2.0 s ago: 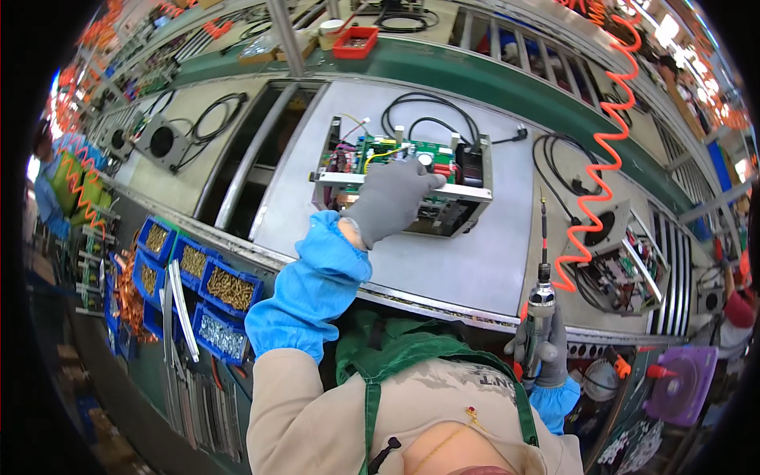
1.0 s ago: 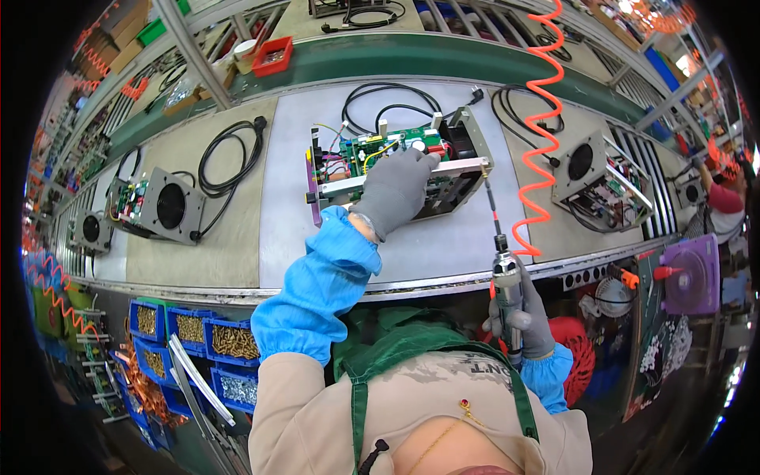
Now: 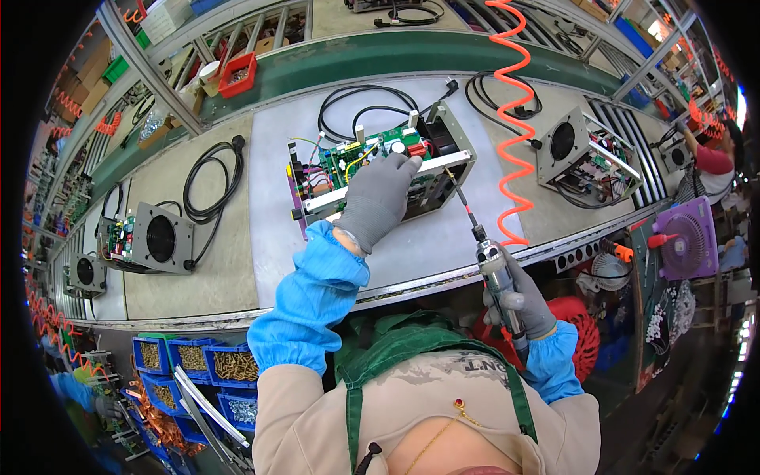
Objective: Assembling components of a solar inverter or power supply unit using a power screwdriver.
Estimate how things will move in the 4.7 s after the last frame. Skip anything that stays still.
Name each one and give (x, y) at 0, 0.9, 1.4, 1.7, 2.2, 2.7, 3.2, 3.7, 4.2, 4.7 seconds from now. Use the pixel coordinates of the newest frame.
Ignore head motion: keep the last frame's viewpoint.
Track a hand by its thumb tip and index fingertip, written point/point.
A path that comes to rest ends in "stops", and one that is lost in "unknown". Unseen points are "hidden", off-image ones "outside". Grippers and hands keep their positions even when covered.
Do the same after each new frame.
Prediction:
pneumatic screwdriver: (494, 268) (501, 255) (517, 253) (516, 258) (503, 251) (502, 260) stops
open inverter unit with purple front panel: (380, 172) (395, 179) (394, 177) (394, 177) (394, 177) (398, 169) (397, 165) stops
left hand: (400, 180)/(416, 162) (409, 213)/(394, 169) (241, 398)/(241, 398) (257, 410)/(253, 405) (234, 364)/(233, 359) (445, 157)/(450, 150) (452, 157)/(458, 149) (453, 170)/(463, 155) stops
right hand: (503, 301)/(495, 249) (522, 280)/(503, 250) (531, 263)/(507, 261) (533, 264)/(508, 260) (527, 271)/(503, 244) (519, 280)/(500, 238) (510, 282)/(497, 238) (507, 283)/(498, 239) (505, 292)/(501, 236) (499, 294)/(497, 239)

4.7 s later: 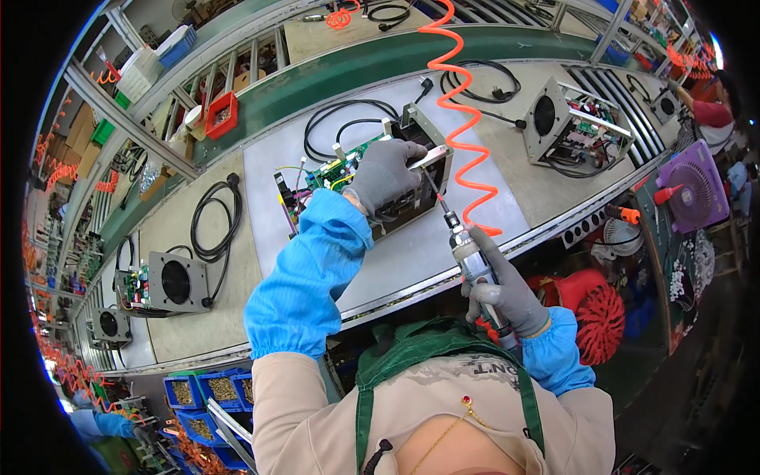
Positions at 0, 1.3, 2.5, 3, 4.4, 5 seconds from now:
pneumatic screwdriver: (470, 260) (474, 254) (481, 253) (431, 298) (434, 304) (423, 319)
left hand: (413, 174)/(421, 150) (423, 179)/(421, 150) (440, 208)/(439, 171) (273, 376)/(262, 372) (243, 385)/(239, 387) (318, 285)/(330, 277)
right hand: (475, 296)/(470, 236) (481, 292)/(472, 232) (509, 263)/(477, 237) (453, 291)/(428, 304) (452, 306)/(429, 304) (454, 348)/(412, 294)

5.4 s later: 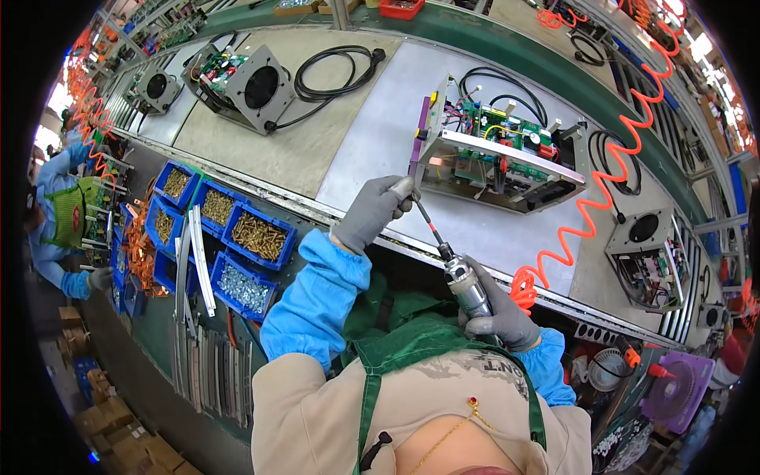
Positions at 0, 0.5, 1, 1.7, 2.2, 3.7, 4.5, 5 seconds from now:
pneumatic screwdriver: (465, 286) (448, 282) (447, 268) (509, 290) (512, 277) (538, 275) (505, 269) (499, 266)
brass screw: (412, 195) (398, 190) (384, 186) (493, 174) (508, 168) (515, 165) (509, 167) hidden
left hand: (409, 179)/(415, 197) (386, 188)/(401, 194) (243, 281)/(237, 276) (408, 154)/(412, 141) (505, 142)/(502, 138) (505, 146)/(501, 141) (505, 141)/(505, 137) (508, 145)/(507, 146)
right hand: (470, 329)/(465, 260) (462, 320)/(447, 259) (462, 304)/(448, 247) (511, 340)/(508, 270) (508, 318)/(516, 259) (531, 309)/(544, 252) (495, 298)/(518, 250) (487, 297)/(512, 252)

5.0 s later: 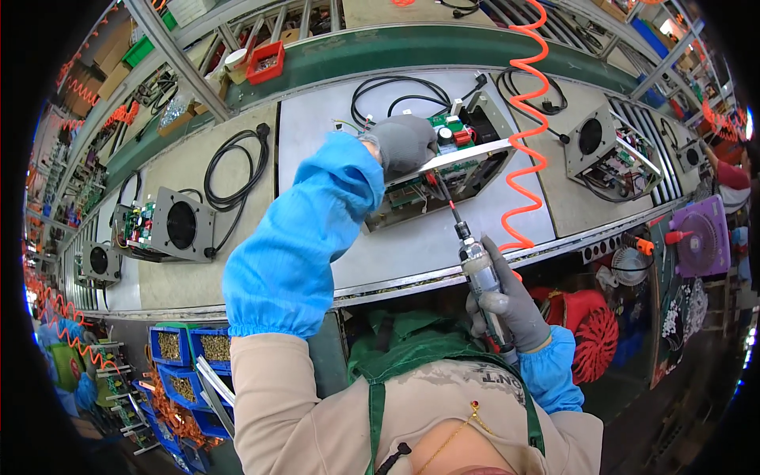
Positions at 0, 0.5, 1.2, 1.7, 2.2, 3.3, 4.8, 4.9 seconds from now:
left hand: (425, 152)/(425, 152) (419, 185)/(424, 163) (415, 178)/(421, 160) (431, 183)/(423, 159) (425, 182)/(421, 158) stops
right hand: (484, 304)/(484, 246) (475, 309)/(481, 246) (468, 312)/(478, 245) (481, 302)/(483, 246) (465, 309)/(476, 245) (494, 316)/(465, 294) (465, 296)/(461, 306) (472, 299)/(469, 267)

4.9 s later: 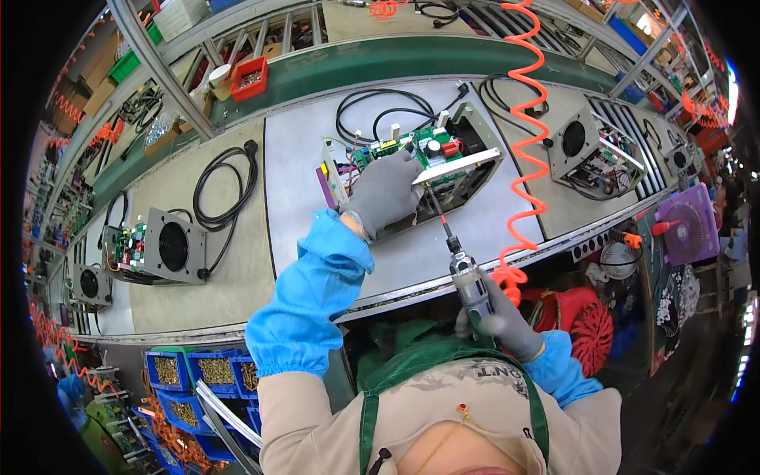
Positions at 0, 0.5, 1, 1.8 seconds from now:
pneumatic screwdriver: (468, 281) (470, 280) (470, 279) (496, 233)
left hand: (419, 190)/(414, 176) (423, 187)/(419, 174) (424, 190)/(425, 163) (321, 143)/(318, 134)
right hand: (472, 307)/(466, 276) (469, 321)/(476, 258) (469, 320)/(477, 258) (487, 221)/(490, 195)

